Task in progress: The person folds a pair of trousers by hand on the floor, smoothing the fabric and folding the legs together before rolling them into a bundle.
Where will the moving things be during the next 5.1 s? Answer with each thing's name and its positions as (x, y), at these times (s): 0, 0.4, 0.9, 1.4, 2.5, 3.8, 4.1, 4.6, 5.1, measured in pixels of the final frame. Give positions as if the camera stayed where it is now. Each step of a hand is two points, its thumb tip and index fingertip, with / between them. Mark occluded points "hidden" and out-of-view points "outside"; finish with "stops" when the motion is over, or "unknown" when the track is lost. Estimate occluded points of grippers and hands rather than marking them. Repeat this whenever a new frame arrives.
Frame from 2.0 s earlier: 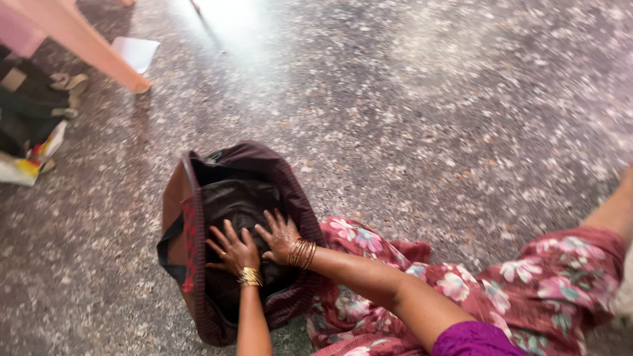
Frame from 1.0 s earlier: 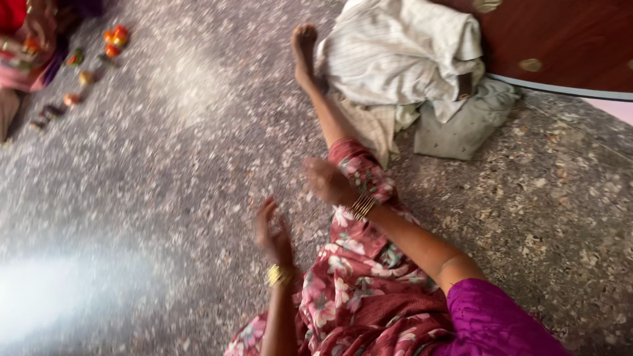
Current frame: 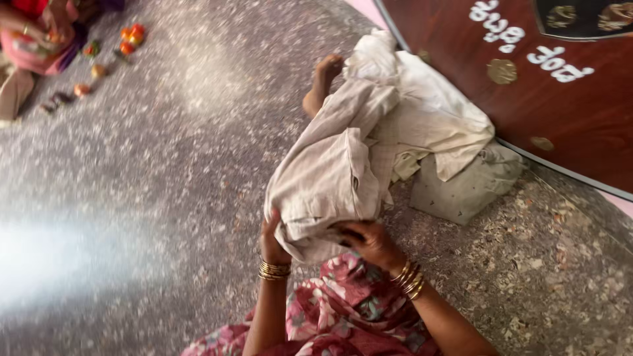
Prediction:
cream checked trousers: (331, 168) (243, 234) (263, 216) (257, 228) (250, 250) (212, 250) (232, 250) (235, 252) (230, 231)
left hand: (275, 210)/(282, 195) (137, 308)/(148, 277) (210, 294)/(207, 296) (225, 281)/(187, 294) (183, 341)/(184, 345) outside outside outside outside
right hand: (340, 244)/(333, 229) (280, 247)/(294, 199) (265, 292)/(257, 255) (251, 259)/(242, 243) (262, 252)/(252, 228) (263, 146)/(254, 131) (289, 222)/(278, 209) (284, 206)/(287, 207) (310, 147)/(304, 146)

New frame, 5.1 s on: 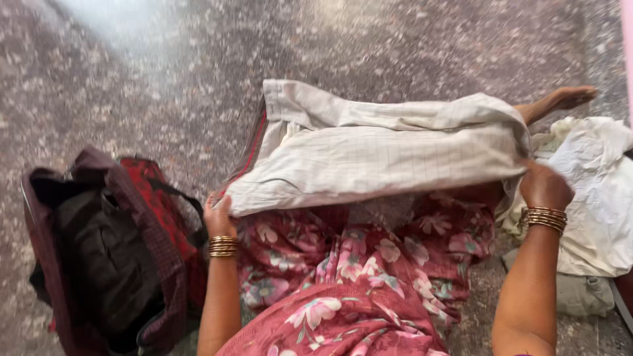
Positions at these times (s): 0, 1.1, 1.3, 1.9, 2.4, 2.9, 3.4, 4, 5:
cream checked trousers: (381, 153) (371, 179) (372, 183) (367, 182) (376, 183) (375, 186) (380, 182) (382, 200) (415, 198)
left hand: (228, 197)/(218, 191) (293, 219)/(282, 222) (299, 243)/(291, 233) (312, 215)/(299, 226) (335, 252)/(343, 241) (293, 173)/(279, 171) (301, 154)/(299, 155) (340, 219)/(334, 210) (326, 243)/(320, 241)
right hand: (531, 171)/(520, 164) (308, 255)/(299, 250) (314, 203)/(311, 198) (328, 230)/(327, 226) (339, 213)/(316, 213) (333, 218)/(326, 210) (314, 163)/(315, 158) (309, 183)/(308, 162) (492, 70)/(503, 61)

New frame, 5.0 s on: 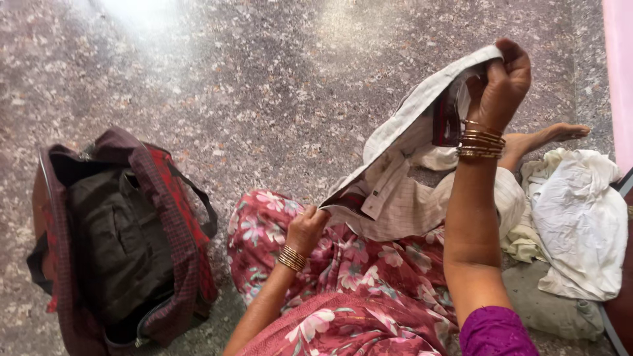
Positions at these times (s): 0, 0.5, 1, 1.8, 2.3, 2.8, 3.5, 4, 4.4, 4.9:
cream checked trousers: (415, 173) (333, 129) (343, 129) (346, 118) (337, 127) (356, 133) (349, 127) (328, 130) (330, 140) (329, 139)
left hand: (328, 218)/(322, 217) (214, 177)/(205, 167) (269, 171)/(259, 164) (244, 162)/(235, 154) (250, 178)/(230, 154) (246, 172)/(228, 151) (198, 165)/(179, 164) (192, 133)/(157, 118) (180, 159)/(163, 148) (165, 169)/(146, 165)
right hand: (490, 54)/(500, 45) (262, 3)/outside (465, 187)/(472, 170) (427, 136)/(426, 132) (437, 130)/(439, 135) (529, 179)/(533, 179) (510, 173)/(533, 171) (530, 167)/(547, 157) (521, 202)/(530, 189) (504, 174)/(506, 173)

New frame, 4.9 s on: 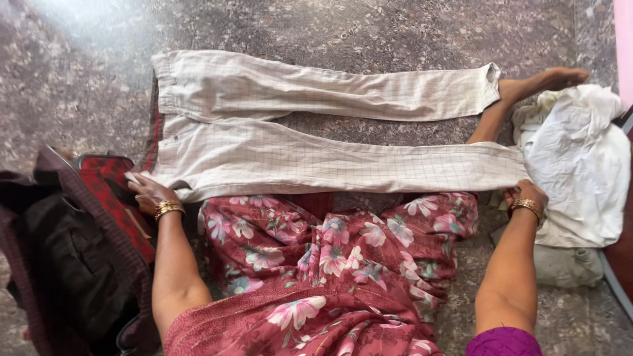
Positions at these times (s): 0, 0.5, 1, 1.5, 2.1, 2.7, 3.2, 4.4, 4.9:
cream checked trousers: (316, 138) (349, 130) (328, 130) (325, 130) (325, 140) (305, 146) (301, 148) (292, 149) (298, 152)
left hand: (142, 175)/(121, 172) (285, 140)/(267, 127) (276, 139)/(258, 125) (283, 141)/(266, 125) (278, 162)/(266, 141) (188, 193)/(185, 185) (171, 180)/(174, 183) (163, 181)/(167, 178) (172, 186)/(177, 188)
right hand: (520, 175)/(522, 173) (386, 176)/(404, 160) (430, 117)/(443, 104) (419, 120)/(436, 106) (399, 166)/(411, 148) (422, 224)/(432, 200) (439, 217)/(444, 202) (427, 202)/(435, 178) (480, 181)/(492, 181)

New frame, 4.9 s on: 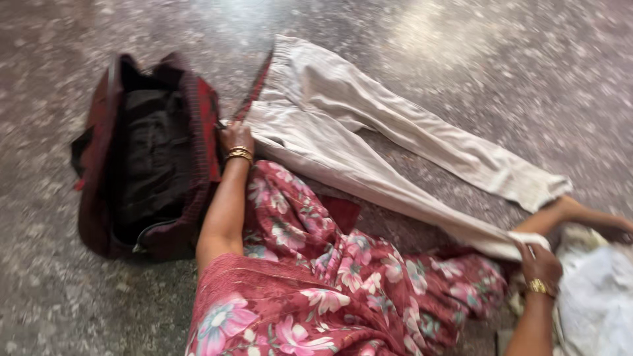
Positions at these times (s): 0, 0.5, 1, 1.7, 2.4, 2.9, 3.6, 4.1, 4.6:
cream checked trousers: (366, 143) (363, 142) (370, 148) (354, 121) (356, 121) (360, 119) (338, 89) (361, 104) (361, 100)
left hand: (245, 126)/(246, 130) (227, 114)/(230, 115) (251, 88)/(254, 85) (275, 122)/(276, 115) (266, 99)/(258, 100) (255, 103)/(252, 110) (248, 60)/(247, 58) (270, 79)/(255, 73) (265, 77)/(246, 68)
right hand: (512, 235)/(522, 240) (517, 246)/(526, 250) (528, 239)/(540, 247) (301, 128)/(302, 98) (273, 149)/(268, 131) (275, 76)/(274, 66) (283, 82)/(285, 78) (294, 59)/(298, 59) (288, 61)/(293, 57)

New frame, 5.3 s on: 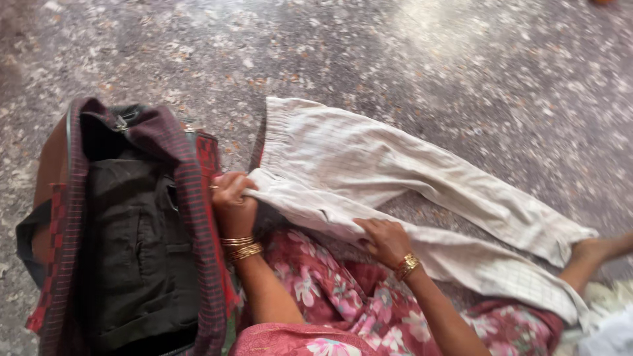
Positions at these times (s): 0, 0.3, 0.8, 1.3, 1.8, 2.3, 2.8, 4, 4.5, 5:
cream checked trousers: (391, 203) (402, 216) (416, 232) (417, 253) (407, 227) (409, 206) (402, 204) (414, 212) (406, 200) (408, 201)
left hand: (246, 189)/(252, 187) (245, 201)/(249, 202) (236, 190)/(242, 191) (233, 198)/(227, 201) (359, 172)/(345, 151) (366, 139)/(351, 112) (355, 125)/(342, 101) (274, 210)/(260, 180) (260, 197)/(247, 176) (240, 185)/(237, 161)
right hand: (363, 242)/(355, 219) (466, 274)/(460, 267) (537, 307)/(532, 295) outside (482, 251)/(494, 240) (495, 229)/(507, 218) (532, 252)/(528, 247) (523, 319)/(532, 309) (513, 280)/(520, 273) (483, 285)/(497, 271)

